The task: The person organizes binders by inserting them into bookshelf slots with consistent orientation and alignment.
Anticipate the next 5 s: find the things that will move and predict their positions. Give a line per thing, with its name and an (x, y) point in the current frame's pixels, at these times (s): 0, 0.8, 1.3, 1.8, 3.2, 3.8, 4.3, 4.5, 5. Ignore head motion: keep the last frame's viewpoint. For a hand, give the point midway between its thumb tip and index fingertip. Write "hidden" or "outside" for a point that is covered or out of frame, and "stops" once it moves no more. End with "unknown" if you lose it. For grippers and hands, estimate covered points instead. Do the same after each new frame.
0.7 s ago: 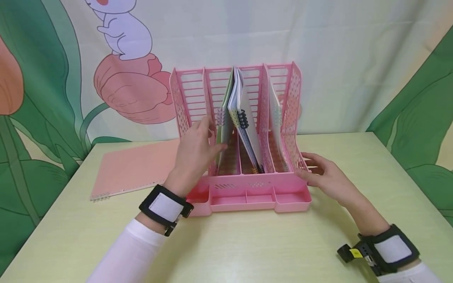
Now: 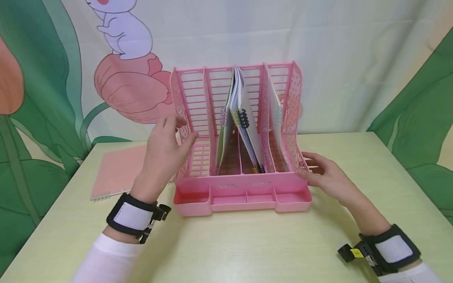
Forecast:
peach spiral notebook: (126, 168) (126, 168) (126, 168) (126, 168) (136, 163) (134, 164) (132, 165) stops
left hand: (190, 132) (161, 154) (162, 168) (166, 172) (168, 176) (164, 173) (159, 170) (157, 168) (154, 165)

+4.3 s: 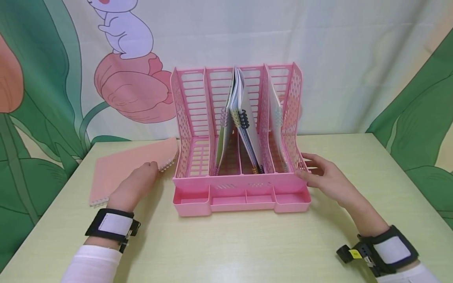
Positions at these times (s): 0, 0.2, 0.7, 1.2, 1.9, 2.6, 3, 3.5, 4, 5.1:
peach spiral notebook: (132, 164) (132, 164) (129, 164) (131, 161) (143, 155) (146, 144) (146, 140) (146, 134) (146, 130) (136, 138)
left hand: (158, 170) (157, 168) (154, 165) (150, 162) (149, 157) (146, 151) (145, 149) (144, 145) (142, 141) (127, 145)

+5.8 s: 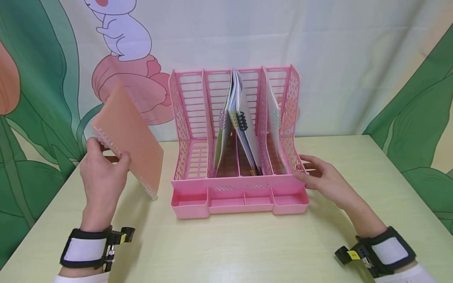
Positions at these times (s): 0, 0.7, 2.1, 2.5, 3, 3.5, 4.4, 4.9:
peach spiral notebook: (132, 140) (134, 139) (132, 121) (128, 119) (124, 117) (136, 112) (159, 103) (172, 107)
left hand: (125, 146) (128, 146) (125, 135) (120, 135) (117, 136) (129, 129) (150, 113) (164, 108)

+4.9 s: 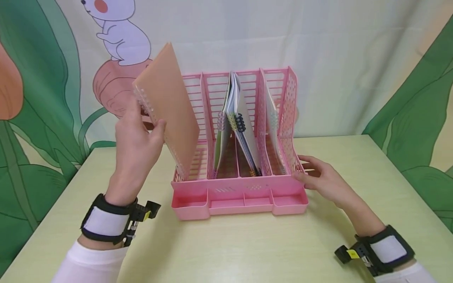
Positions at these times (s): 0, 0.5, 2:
peach spiral notebook: (171, 109) (173, 112) (178, 122)
left hand: (163, 111) (168, 109) (173, 121)

